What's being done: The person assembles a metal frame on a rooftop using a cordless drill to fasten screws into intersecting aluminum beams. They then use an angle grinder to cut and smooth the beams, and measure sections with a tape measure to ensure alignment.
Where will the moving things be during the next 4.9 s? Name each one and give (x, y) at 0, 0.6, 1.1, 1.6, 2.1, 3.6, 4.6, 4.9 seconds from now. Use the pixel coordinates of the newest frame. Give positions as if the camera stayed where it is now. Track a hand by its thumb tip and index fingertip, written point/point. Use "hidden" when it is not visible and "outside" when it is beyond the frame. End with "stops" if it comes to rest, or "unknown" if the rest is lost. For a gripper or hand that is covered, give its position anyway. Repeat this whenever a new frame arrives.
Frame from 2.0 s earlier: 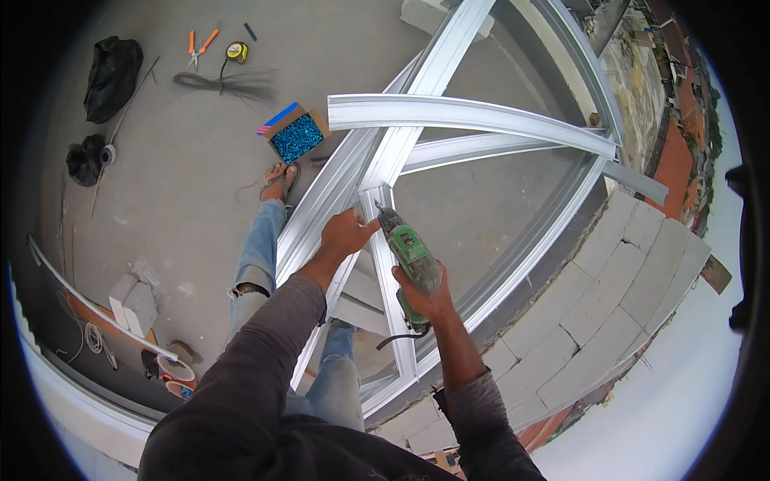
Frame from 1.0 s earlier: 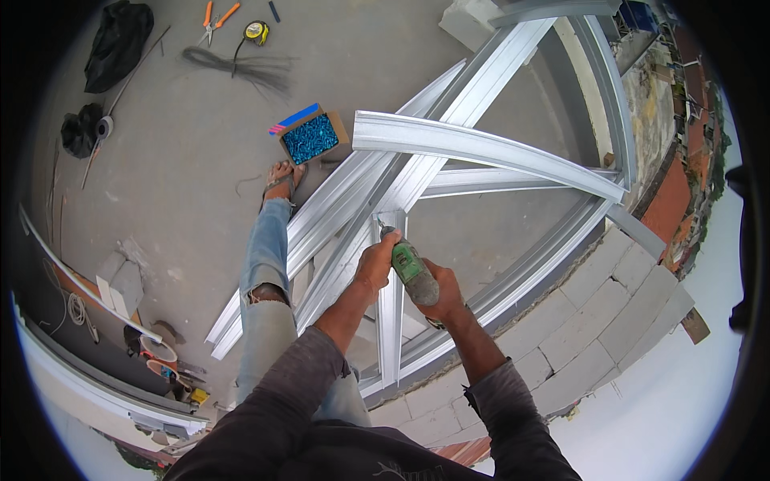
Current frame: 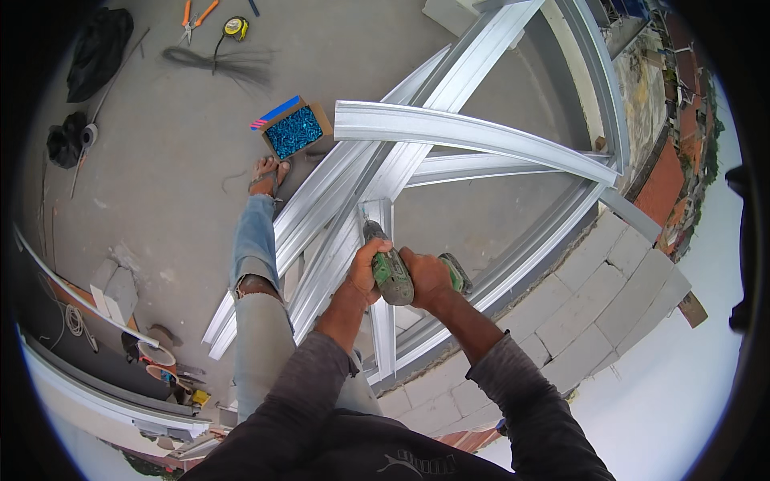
green cordless drill: (392, 272) (392, 260) (383, 246) (423, 341) (425, 358) (403, 259) (399, 252) (408, 247)
blue-headed screw: hidden hidden hidden (352, 270) (351, 299) hidden hidden hidden
left hand: (387, 239)/(394, 245) (385, 228)/(389, 233) (358, 232)/(369, 246) (348, 273)/(349, 259) (353, 301)/(357, 297) (414, 253)/(413, 249) (401, 236)/(406, 235) (413, 230)/(416, 229)
right hand: (404, 285)/(406, 264) (408, 273)/(408, 254) (390, 267)/(398, 249) (399, 360)/(396, 340) (402, 376)/(399, 358) (391, 278)/(400, 257) (391, 267)/(399, 245) (401, 264)/(407, 246)

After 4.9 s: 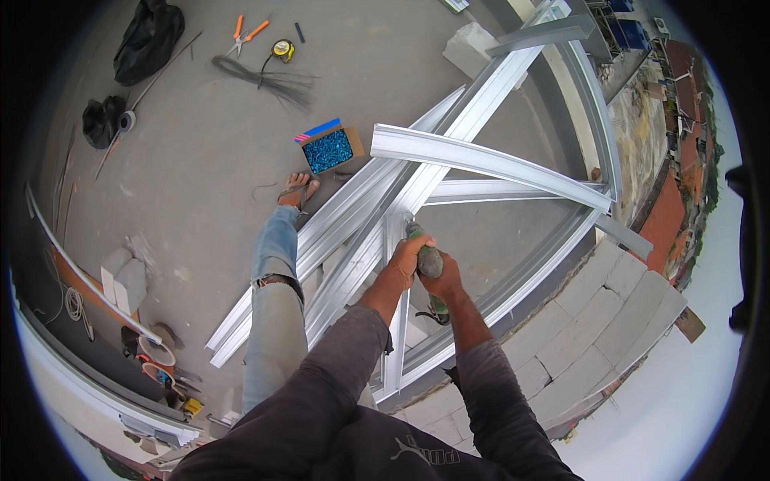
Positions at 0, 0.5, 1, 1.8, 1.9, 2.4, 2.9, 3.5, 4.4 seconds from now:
green cordless drill: (426, 255) (428, 306) (380, 360) (367, 340) (365, 340) (376, 375) (396, 330) (407, 297) (409, 285)
blue-headed screw: hidden hidden hidden hidden hidden (362, 300) (390, 271) hidden hidden
left hand: (432, 237)/(434, 238) (324, 172)/(322, 167) (322, 161)/(319, 162) (321, 161)/(318, 157) (329, 188)/(329, 188) (364, 291)/(365, 299) (395, 275)/(395, 282) (417, 276)/(415, 281) (407, 262)/(410, 268)
right hand: (418, 271)/(424, 256) (418, 314)/(426, 302) (359, 365)/(369, 353) (354, 344)/(362, 333) (354, 344)/(362, 332) (368, 381)/(372, 365) (387, 344)/(399, 325) (395, 309)/(401, 293) (404, 301)/(409, 283)

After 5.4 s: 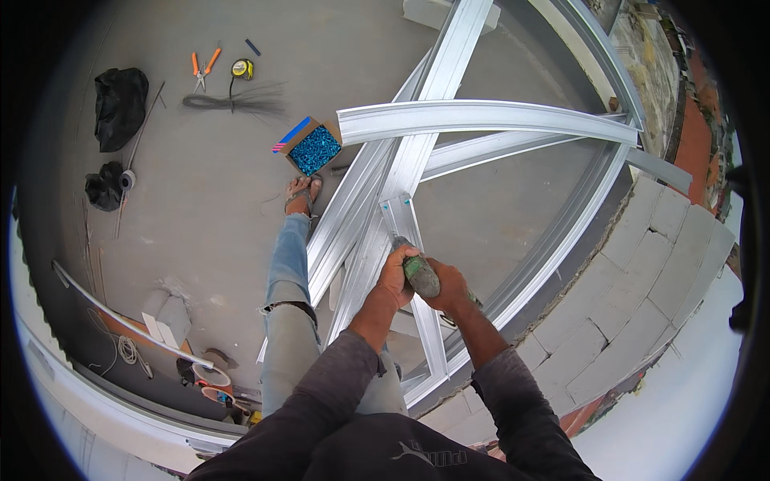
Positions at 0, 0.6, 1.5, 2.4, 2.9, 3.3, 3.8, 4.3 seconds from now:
green cordless drill: (419, 272) (423, 346) (383, 404) (415, 420) (424, 387) stops
blue-headed screw: hidden hidden (376, 319) (440, 387) hidden hidden hidden hidden
left hand: (412, 246)/(420, 251) (309, 169)/(311, 162) (383, 307)/(378, 309) (440, 388)/(436, 389) (439, 385)/(434, 384) (439, 385)/(435, 383) stops
right hand: (418, 289)/(423, 265) (402, 352)/(408, 339) (377, 415)/(388, 396) (410, 424)/(415, 418) (415, 388)/(421, 385) (419, 391)/(426, 386) (421, 390)/(431, 381) (420, 390)/(430, 378)

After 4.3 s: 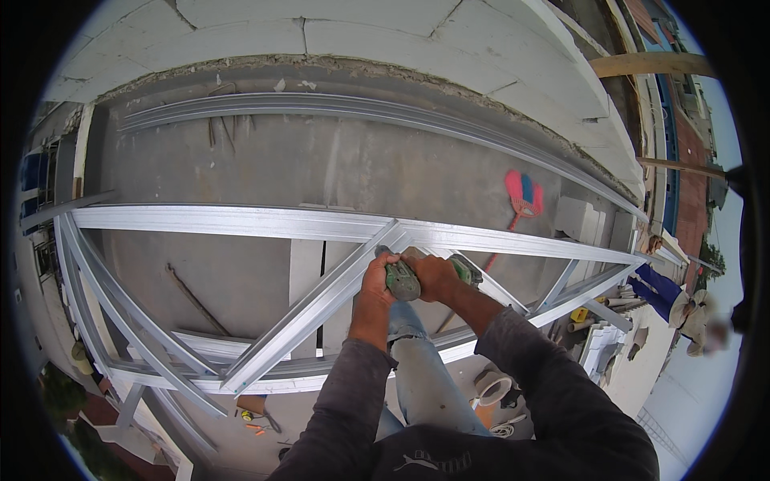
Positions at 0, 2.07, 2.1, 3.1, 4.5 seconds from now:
green cordless drill: (402, 278) (418, 403) (418, 404) (363, 414) (431, 281)
left hand: (396, 256)/(398, 254) (260, 378)/(261, 377) (260, 378)/(261, 377) (280, 401)/(282, 397) (433, 263)/(434, 262)
right hand: (416, 286)/(404, 258) (422, 410)/(417, 396) (423, 410)/(419, 395) (362, 432)/(358, 421) (436, 292)/(440, 272)

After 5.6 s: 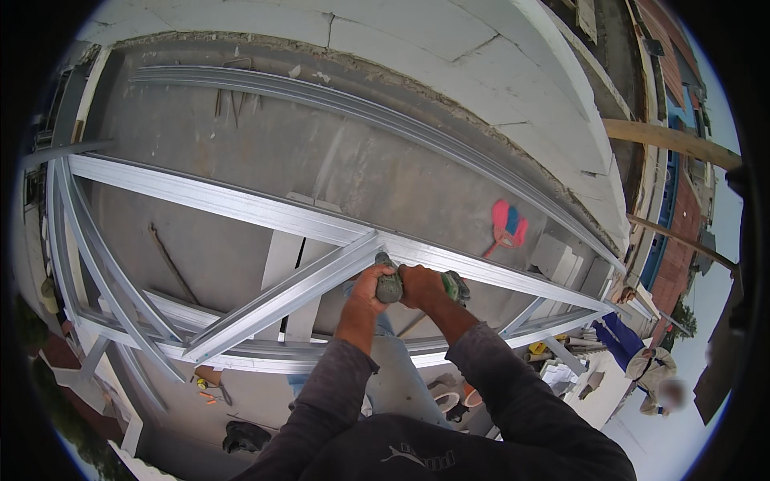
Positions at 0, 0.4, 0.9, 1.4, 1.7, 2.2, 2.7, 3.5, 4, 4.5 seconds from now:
green cordless drill: (390, 283) (406, 280) (406, 310) (401, 365) (397, 392) (323, 408) (258, 405) (253, 431) hidden hidden
left hand: (390, 268)/(392, 265) (402, 262)/(408, 265) (251, 401)/(243, 401) (282, 446)/(282, 438) (291, 466)/(292, 463) outside outside unknown
right hand: (402, 296)/(405, 280) (421, 284)/(418, 271) (418, 330)/(415, 313) (418, 395)/(423, 387) (395, 405)/(409, 392) (335, 416)/(339, 412) (274, 416)/(275, 405) (263, 442)/(270, 440) (235, 462)/(238, 457) (231, 449)/(234, 445)

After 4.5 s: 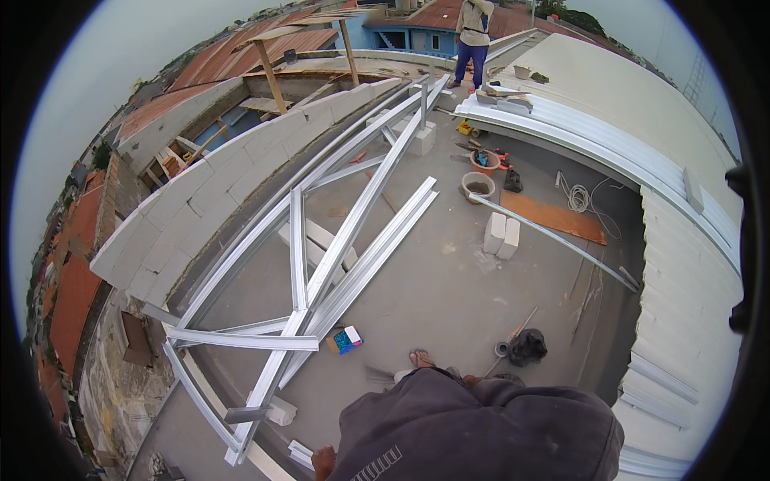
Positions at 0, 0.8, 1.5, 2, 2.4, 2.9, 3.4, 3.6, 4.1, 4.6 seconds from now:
green cordless drill: hidden (475, 322) hidden hidden (419, 332) (389, 402) (406, 406) (399, 395) (383, 370) (362, 385)
left hand: (340, 449)/(337, 450) (377, 336)/(370, 335) (348, 407)/(340, 407) (397, 426)/(394, 421) (406, 445)/(412, 454) outside (340, 458)/(343, 459) (326, 443)/(329, 443) (294, 443)/(293, 442) (269, 373)/(272, 381)
right hand: (457, 393)/(458, 390) (477, 336)/(479, 336) (468, 392)/(475, 393) (472, 328)/(476, 322) (434, 339)/(436, 329) (406, 408)/(403, 393) (412, 422)/(420, 415) (426, 421)/(430, 417) (392, 380)/(400, 371) (362, 397)/(372, 397)

